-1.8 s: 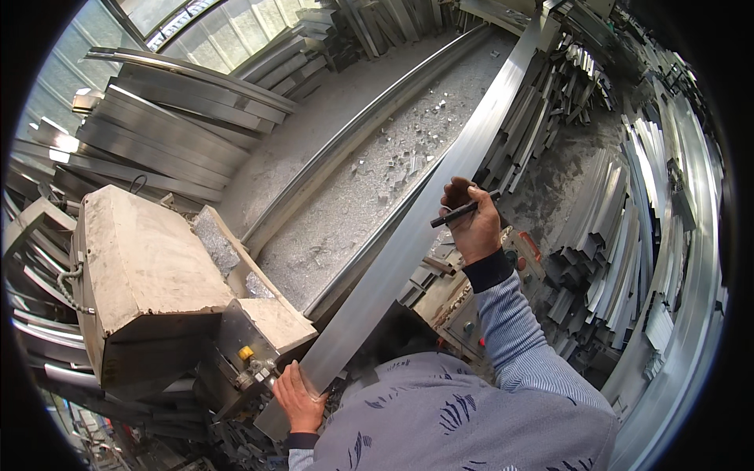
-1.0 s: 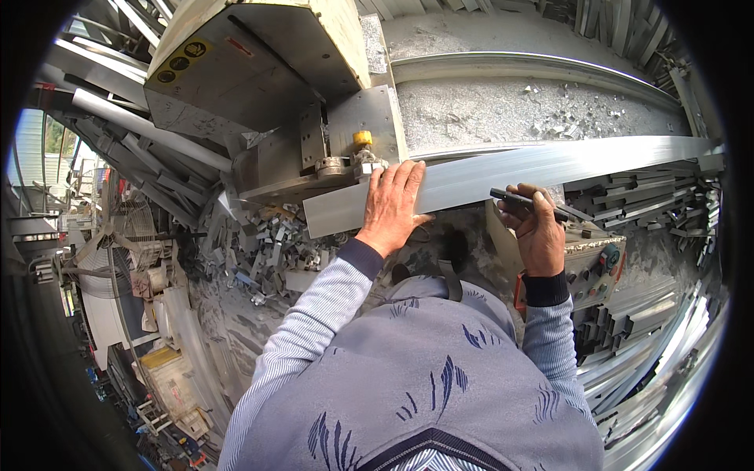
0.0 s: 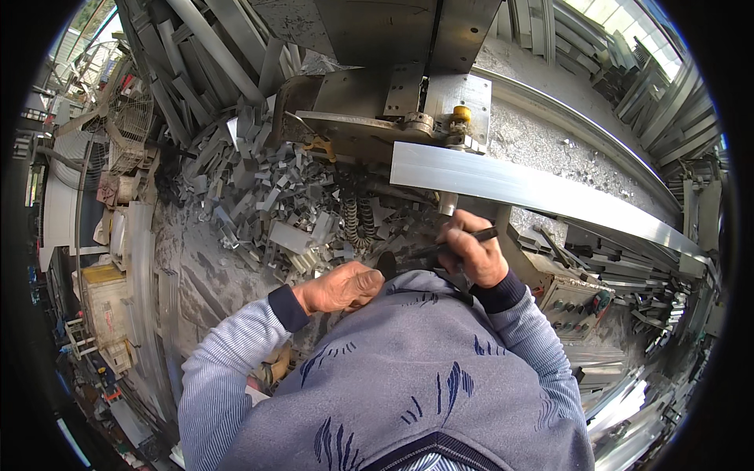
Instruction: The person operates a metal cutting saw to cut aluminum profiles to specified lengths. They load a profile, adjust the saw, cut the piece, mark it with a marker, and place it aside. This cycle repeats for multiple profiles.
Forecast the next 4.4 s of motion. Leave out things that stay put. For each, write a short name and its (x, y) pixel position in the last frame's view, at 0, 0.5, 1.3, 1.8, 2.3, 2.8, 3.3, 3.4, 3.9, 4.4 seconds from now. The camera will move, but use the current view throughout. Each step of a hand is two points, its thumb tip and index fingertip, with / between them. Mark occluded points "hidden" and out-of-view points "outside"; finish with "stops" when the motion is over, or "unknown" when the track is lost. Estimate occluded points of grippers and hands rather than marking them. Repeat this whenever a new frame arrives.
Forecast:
black marker pen: (454, 243) (437, 176) (443, 175) (448, 175) (454, 172) (439, 179) (436, 190) (432, 192) (444, 193) (450, 195)
left hand: (376, 270)/(359, 294) (333, 238)/(335, 259) (332, 248)/(334, 265) (335, 253)/(339, 268) (336, 254)/(339, 269) stops
right hand: (449, 230)/(449, 243) (427, 176)/(433, 165) (432, 169)/(438, 166) (438, 168)/(444, 166) (443, 167)/(449, 165) (430, 176)/(434, 173) (428, 188)/(432, 181) (427, 188)/(431, 181) (436, 187)/(439, 184) (441, 188)/(446, 183)

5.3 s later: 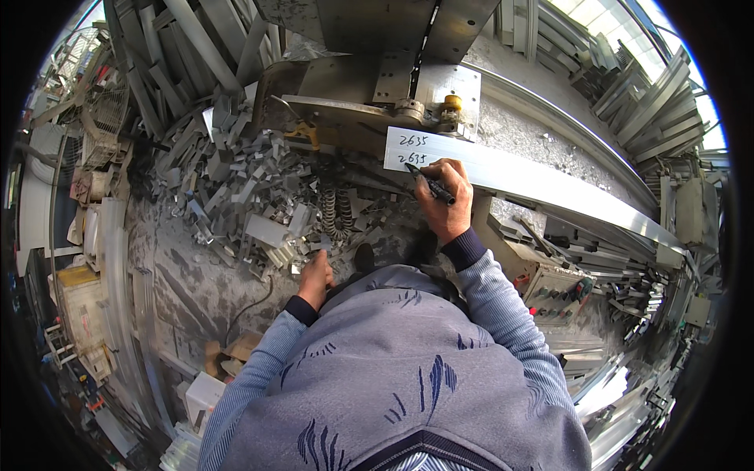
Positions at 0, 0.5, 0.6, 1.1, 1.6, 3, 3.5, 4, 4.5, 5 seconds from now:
black marker pen: (431, 184) (467, 201) (470, 208) (471, 232) (464, 225) (453, 226) (450, 236) (452, 213) (461, 204) (453, 199)
black marker cap: hidden hidden (347, 222) (409, 231) (400, 225) (418, 235) (424, 241) (437, 202) (442, 181) (444, 180)
left hand: (322, 250)/(326, 264) (355, 227)/(346, 234) (367, 219)/(355, 221) (436, 230)/(446, 206) (429, 227)/(428, 224) (430, 246)/(415, 227) (435, 244)/(425, 231) (435, 186)/(423, 196) (452, 193)/(448, 183) (445, 149)/(429, 168)
right hand: (426, 180)/(428, 174) (463, 198)/(456, 168) (482, 204)/(458, 172) (483, 229)/(426, 182) (476, 223)/(420, 172) (445, 219)/(443, 228) (442, 224)/(437, 238) (462, 218)/(445, 202) (464, 215)/(465, 205) (453, 210)/(455, 207)

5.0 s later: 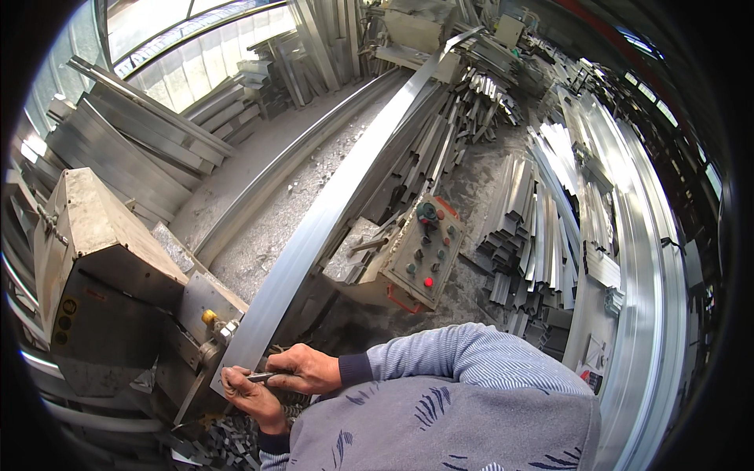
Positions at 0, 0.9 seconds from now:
left hand: (228, 369)/(243, 379) (250, 357)/(262, 373)
right hand: (273, 384)/(276, 376) (288, 368)/(305, 374)

